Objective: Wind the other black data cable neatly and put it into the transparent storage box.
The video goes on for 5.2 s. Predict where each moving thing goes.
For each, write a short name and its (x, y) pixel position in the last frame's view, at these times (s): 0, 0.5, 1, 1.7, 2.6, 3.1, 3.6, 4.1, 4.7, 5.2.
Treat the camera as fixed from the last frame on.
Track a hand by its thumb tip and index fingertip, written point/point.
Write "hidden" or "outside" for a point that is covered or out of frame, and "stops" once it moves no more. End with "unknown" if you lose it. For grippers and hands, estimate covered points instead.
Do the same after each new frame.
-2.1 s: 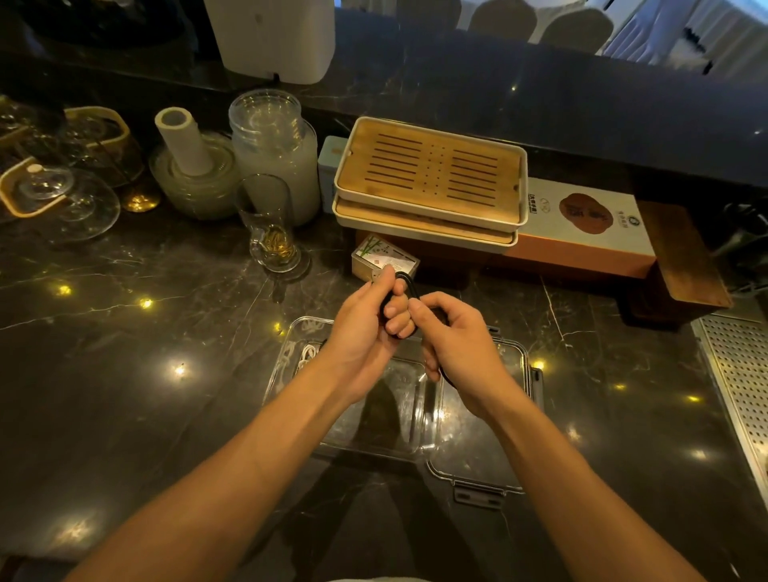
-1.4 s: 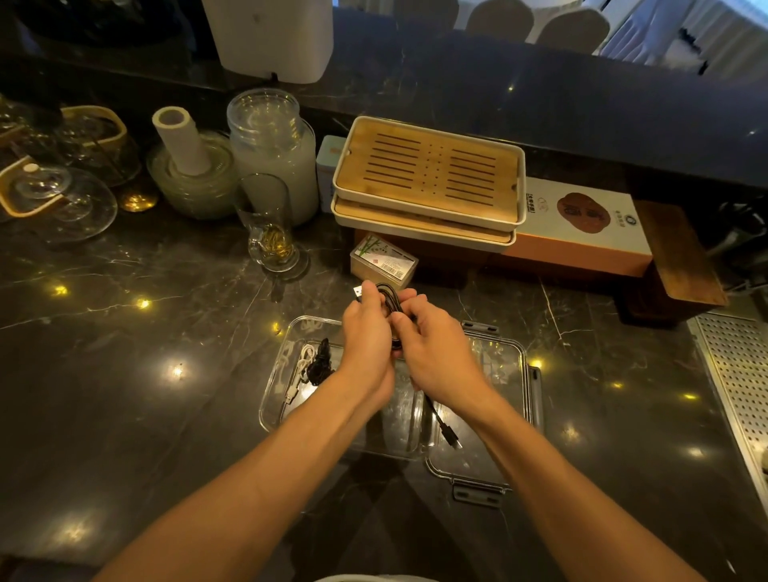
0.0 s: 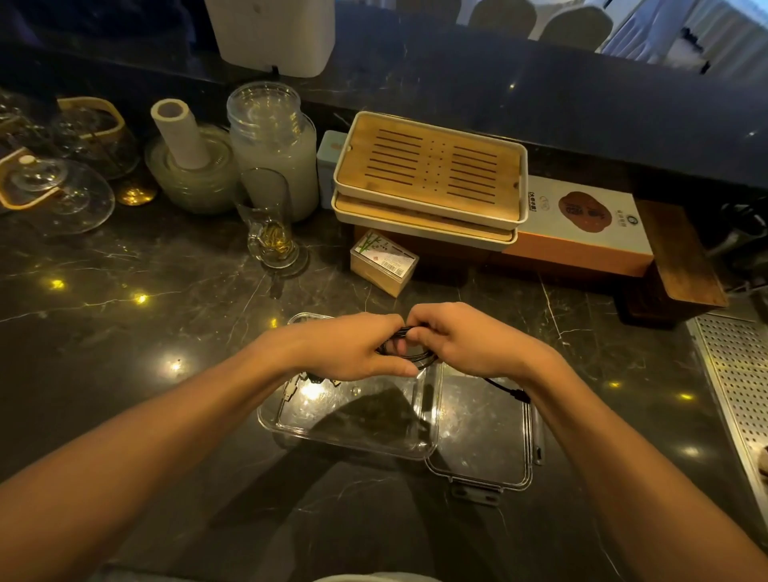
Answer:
black data cable: (408, 343) (420, 339) (410, 332) (407, 293) (448, 346) (424, 317) (447, 355) (432, 301) (438, 354) (425, 309)
left hand: (416, 370)/(401, 353) (416, 346)/(401, 351) (410, 344)/(391, 355) (416, 305)/(410, 332) (439, 354)/(431, 371) (420, 326)/(407, 342) (434, 356)/(438, 368) (420, 306)/(419, 329) (429, 349)/(437, 364) (416, 314)/(429, 332)
right hand: (409, 333)/(411, 345) (417, 322)/(418, 338) (441, 321)/(448, 338) (413, 333)/(413, 362) (428, 322)/(436, 334) (418, 329)/(416, 353) (419, 328)/(435, 333) (426, 317)/(425, 351) (427, 326)/(432, 332) (436, 318)/(425, 311)

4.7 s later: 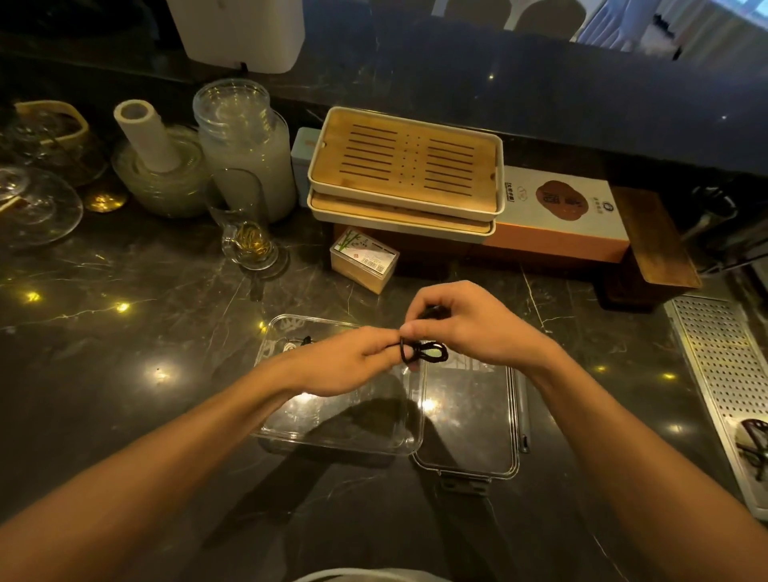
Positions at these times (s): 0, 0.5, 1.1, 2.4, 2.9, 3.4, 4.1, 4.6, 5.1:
black data cable: (418, 349) (402, 305) (419, 298) (411, 311) (411, 331) (372, 328) (328, 361) (325, 366) (385, 366)
left hand: (408, 345)/(418, 360) (394, 311)/(408, 327) (405, 312)/(417, 296) (399, 316)/(409, 314) (402, 332)/(419, 330) (366, 332)/(383, 337) (320, 367)/(325, 382) (312, 357)/(322, 355) (274, 344)/(266, 326)
right hand: (405, 322)/(411, 328) (415, 314)/(403, 307) (419, 308)/(405, 309) (418, 292)/(407, 314) (416, 293)/(402, 299) (381, 315)/(374, 318) (332, 365)/(329, 371) (336, 356)/(340, 364) (426, 354)/(441, 360)

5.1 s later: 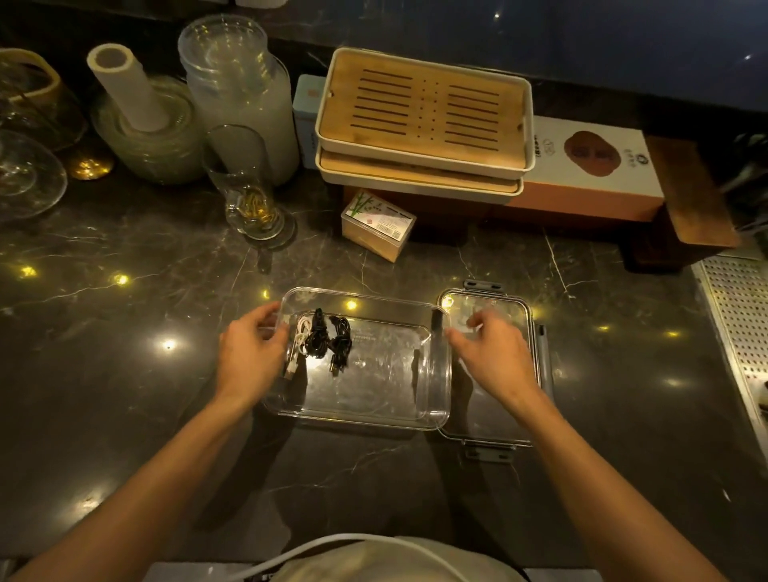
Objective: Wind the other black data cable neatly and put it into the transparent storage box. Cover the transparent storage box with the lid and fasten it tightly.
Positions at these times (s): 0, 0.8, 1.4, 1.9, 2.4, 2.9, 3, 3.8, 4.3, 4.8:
transparent lid with dark latches: (487, 370) (487, 370) (539, 367) (561, 368) (614, 292) (482, 283) (460, 297) (432, 340) (427, 342) (420, 347)
transparent storage box: (359, 360) (425, 354) stops
left hand: (290, 320)/(280, 300) (405, 316)/(398, 295) (564, 453)/(529, 418) (555, 425)/(516, 416) (561, 258)/(561, 308) (408, 303)/(432, 283) (395, 317)/(416, 293) (355, 325)/(355, 335) (354, 329)/(349, 332) (345, 339)/(350, 345)
right hand: (450, 326)/(466, 331) (562, 335)/(565, 338) (581, 377)/(604, 379) (629, 374)/(626, 373) (687, 304)/(677, 292) (534, 356)/(520, 334) (527, 350)/(514, 330) (524, 331)/(522, 334) (515, 326)/(514, 332) (514, 338)/(506, 347)

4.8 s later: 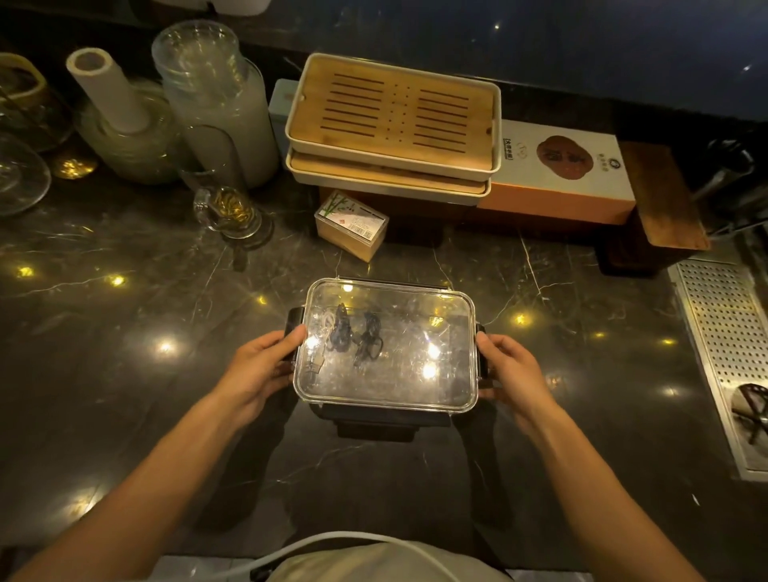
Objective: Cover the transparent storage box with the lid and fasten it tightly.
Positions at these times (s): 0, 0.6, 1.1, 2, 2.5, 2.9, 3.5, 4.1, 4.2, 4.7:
transparent lid with dark latches: (386, 344) (388, 346) (387, 343) (383, 339) (383, 338) (386, 342) (386, 342) (386, 342) (384, 337) (385, 291)
transparent storage box: (386, 353) (386, 353) (386, 353) (386, 353) (386, 353) (386, 353) (386, 353) (386, 349) (384, 344) (386, 297)
left hand: (308, 335)/(314, 341) (312, 338)/(310, 342) (332, 389)/(310, 379) (392, 288)/(374, 272) (389, 275)/(372, 281) (390, 281)/(377, 284) (327, 273)/(316, 256) (314, 319)/(318, 304) (318, 315)/(317, 295) (323, 268)/(331, 268)
right hand: (478, 337)/(471, 346) (472, 352)/(461, 368) (423, 416)/(421, 422) (418, 405)/(448, 337) (449, 339)/(465, 327) (484, 335)/(475, 349) (482, 334)/(464, 338) (464, 340)/(458, 332) (459, 341)/(460, 325) (456, 293)/(459, 281)

